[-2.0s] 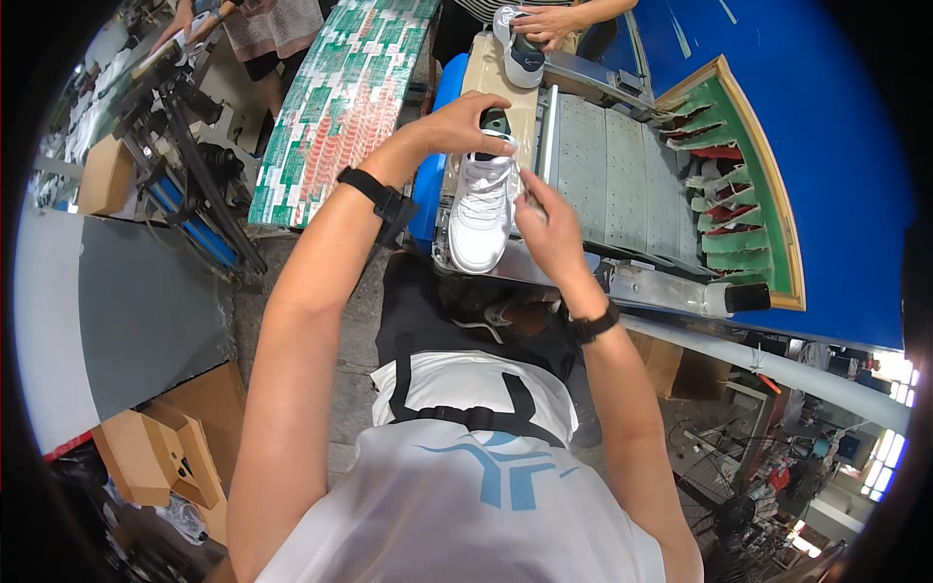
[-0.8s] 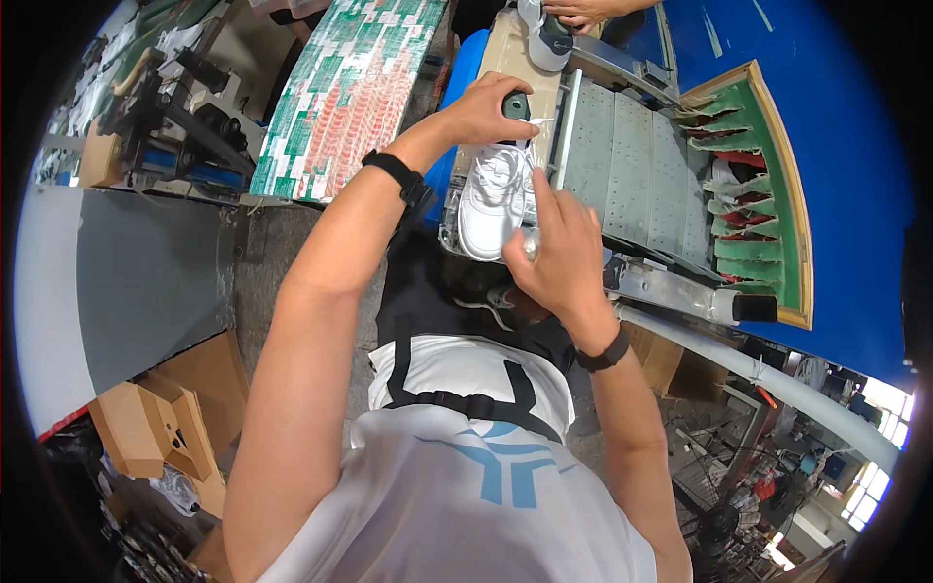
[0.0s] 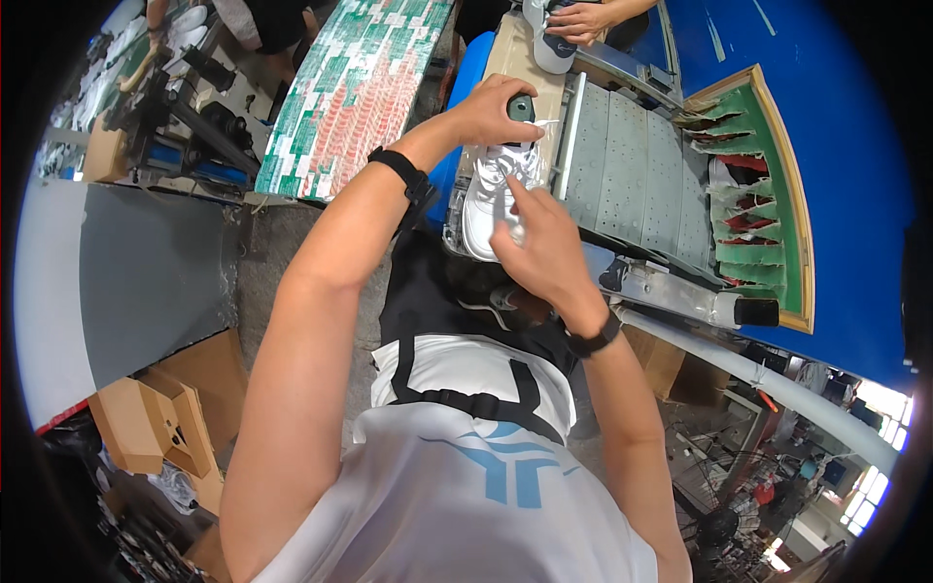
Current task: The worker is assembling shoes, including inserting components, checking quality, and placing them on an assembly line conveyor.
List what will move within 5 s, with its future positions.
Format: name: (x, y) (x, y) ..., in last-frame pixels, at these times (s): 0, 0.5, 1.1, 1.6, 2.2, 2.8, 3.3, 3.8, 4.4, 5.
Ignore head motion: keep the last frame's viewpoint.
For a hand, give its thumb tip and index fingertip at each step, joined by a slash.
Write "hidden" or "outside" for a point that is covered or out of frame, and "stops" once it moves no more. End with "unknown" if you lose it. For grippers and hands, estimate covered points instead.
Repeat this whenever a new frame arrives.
white sneaker with green last: (499, 192) (497, 193) (500, 190) (502, 187) (461, 154) (405, 0) (410, 6) stops
small pointed metal tool: (512, 219) (533, 230) (532, 240) (544, 222) (579, 251) (575, 262) (572, 259) (576, 249) stops
left hand: (539, 137)/(534, 95) (533, 135)/(532, 96) (534, 135)/(530, 95) (536, 140)/(515, 90) (455, 130)/(451, 120) (394, 17)/outside (538, 59)/(548, 54) (735, 524)/(731, 496) (571, 195)/(572, 193) (531, 157)/(528, 136)
right hand: (503, 230)/(513, 182) (518, 240)/(529, 193) (518, 242)/(538, 194) (529, 231)/(551, 187) (570, 251)/(599, 216) (568, 262)/(594, 226) (567, 257)/(594, 223) (568, 248)/(598, 215) stops

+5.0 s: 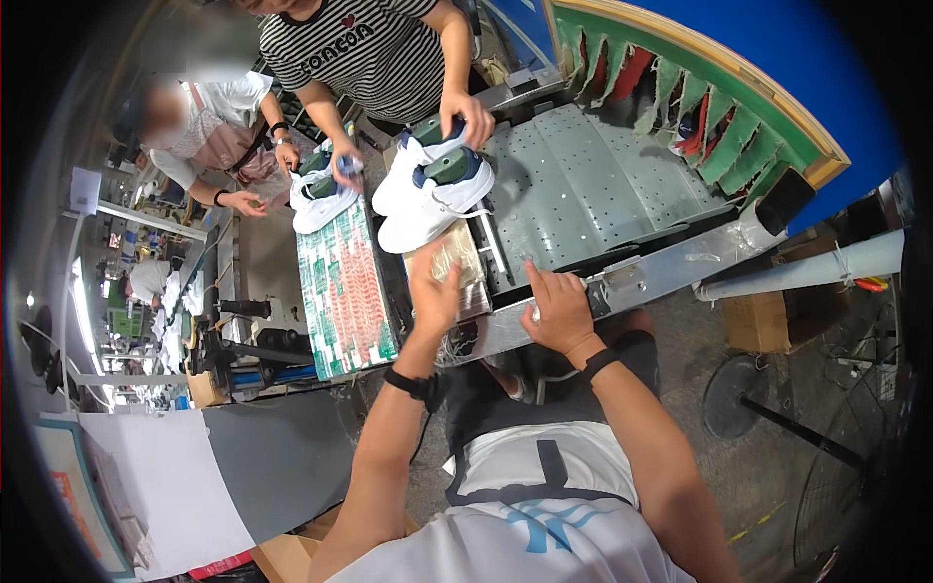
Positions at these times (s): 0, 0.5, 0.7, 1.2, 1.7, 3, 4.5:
white sneaker with green last: (434, 201) (434, 217) (433, 225) (439, 288) (449, 285) (466, 292) (466, 291)
small pointed metal tool: (535, 308) (535, 309) (536, 308) (544, 301) (425, 303) (481, 352) (470, 289)
left hand: (454, 258)/(441, 243) (442, 230)/(422, 208) (440, 225)/(424, 210) (421, 280)/(413, 288) (395, 252)/(394, 242) (444, 241)/(435, 210) (441, 236)/(428, 205)
right hand: (532, 306)/(530, 261) (532, 306)/(531, 262) (533, 307)/(530, 263) (538, 299)/(533, 256) (422, 312)/(406, 268) (474, 357)/(460, 307) (467, 303)/(456, 263)

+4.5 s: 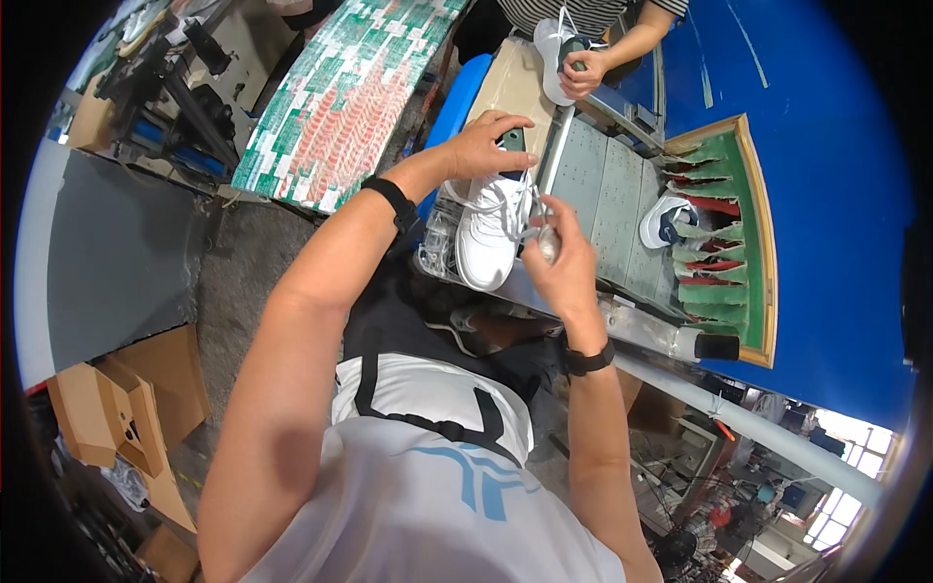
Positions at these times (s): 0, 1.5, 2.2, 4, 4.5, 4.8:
white sneaker with green last: (493, 219) (491, 217) (492, 219) (367, 75) (379, 67) (379, 67)
small pointed metal tool: (544, 236) (509, 253) (529, 253) (550, 290) (550, 294) (540, 290)
left hand: (531, 164)/(529, 127) (530, 166)/(530, 127) (526, 163)/(528, 127) (361, 79)/(379, 40) (607, 223)/(647, 216) (631, 246)/(665, 232)
right hand: (534, 245)/(546, 205) (494, 258)/(510, 214) (519, 253)/(533, 215) (546, 286)/(573, 257) (545, 289)/(577, 261) (534, 286)/(569, 259)

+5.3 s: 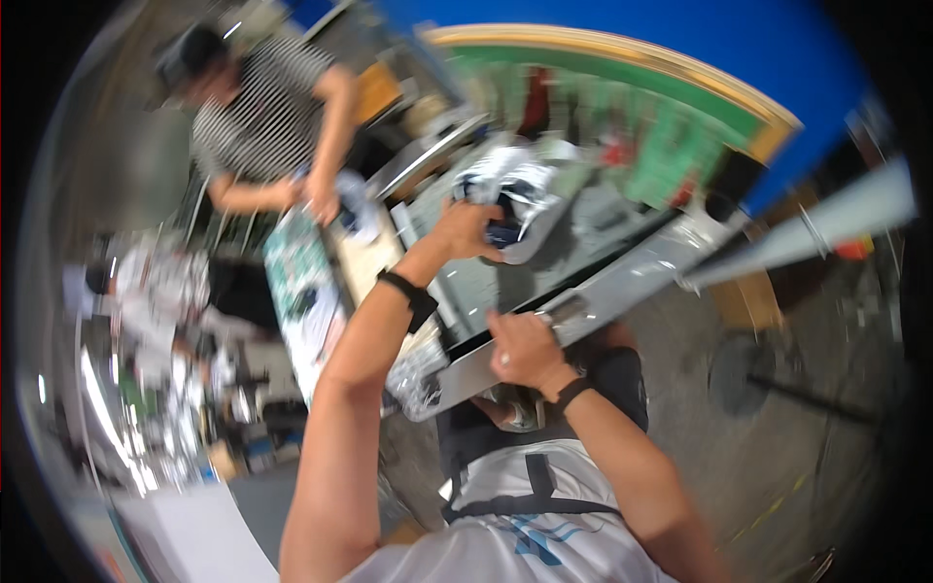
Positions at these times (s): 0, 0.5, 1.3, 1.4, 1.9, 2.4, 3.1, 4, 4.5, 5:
pair of white and navy sneakers: (513, 197) (306, 320) (322, 387) (327, 393) (326, 373) stops
pair of white and navy sneakers: hidden hidden hidden hidden (615, 135) (619, 152) (623, 175) (548, 193) (386, 255) (386, 280)
small pointed metal tool: (503, 354) (526, 337) (511, 345) (511, 344) (513, 345) hidden hidden (518, 347) (531, 333) (532, 325)
left hand: (503, 261)/(501, 223) (342, 355)/(328, 331) (355, 385)/(336, 390) (351, 387)/(334, 396) (324, 327)/(310, 323) (597, 158)/(610, 142) (649, 197)/(648, 177) (546, 253)/(523, 235) (433, 285)/(406, 279) (432, 322)/(417, 294)
right hand: (502, 347)/(495, 315) (523, 333)/(511, 295) (509, 340)/(500, 303) (510, 340)/(502, 302) (505, 342)/(501, 305) (495, 351)/(494, 309) (493, 353)/(491, 316) (512, 342)/(503, 301) (525, 334)/(516, 294) (528, 326)/(513, 287)

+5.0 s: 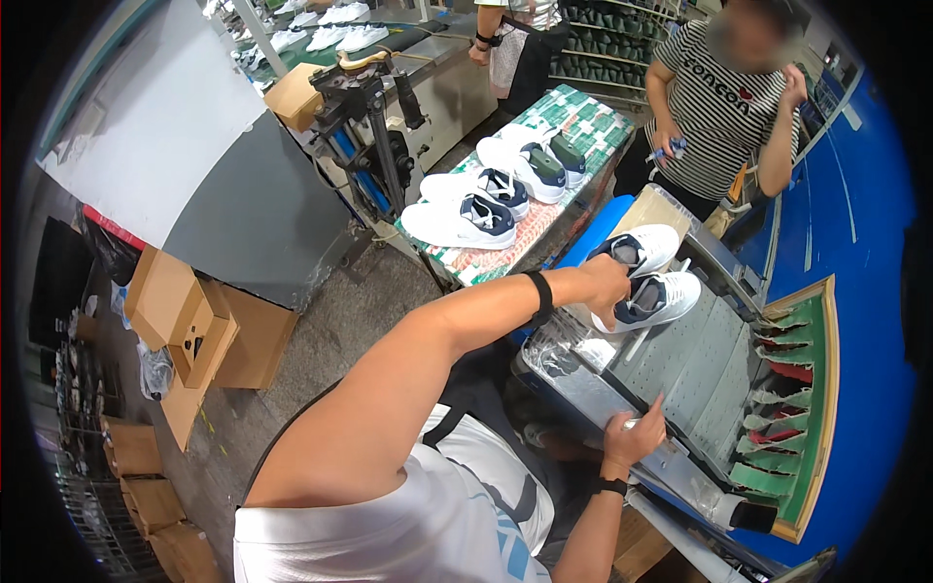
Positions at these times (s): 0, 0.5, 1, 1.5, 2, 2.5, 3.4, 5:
pair of white and navy sneakers: (641, 278) (641, 269) (652, 272) (641, 249) (642, 257) (656, 266) (510, 41) (510, 41)
left hand: (606, 329)/(618, 300) (609, 330)/(611, 306) (613, 326)/(612, 300) (620, 305)/(607, 276) (619, 310)/(609, 285) (619, 300)/(617, 264) (603, 326)/(605, 308) (602, 325)/(605, 307)

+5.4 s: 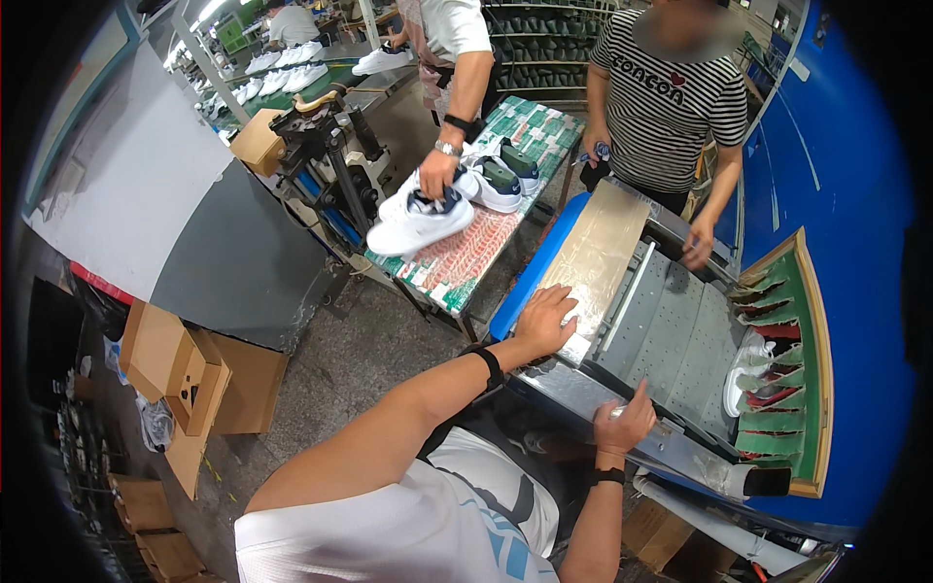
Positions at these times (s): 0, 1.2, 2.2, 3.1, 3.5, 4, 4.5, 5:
white sneaker with green last: (746, 372) (746, 372) (746, 372) (637, 275) (593, 281) (569, 317) (567, 320) (562, 321)
small pointed metal tool: hidden (620, 407) (619, 408) (614, 411) (615, 408) (619, 408) (583, 361) (585, 304)
left hand: (574, 320)/(574, 302) (573, 319)/(574, 302) (571, 318)/(571, 301) (592, 270)/(597, 230) (597, 280)/(575, 236) (571, 288)/(556, 281) (617, 250)/(622, 215) (606, 291)/(620, 264)

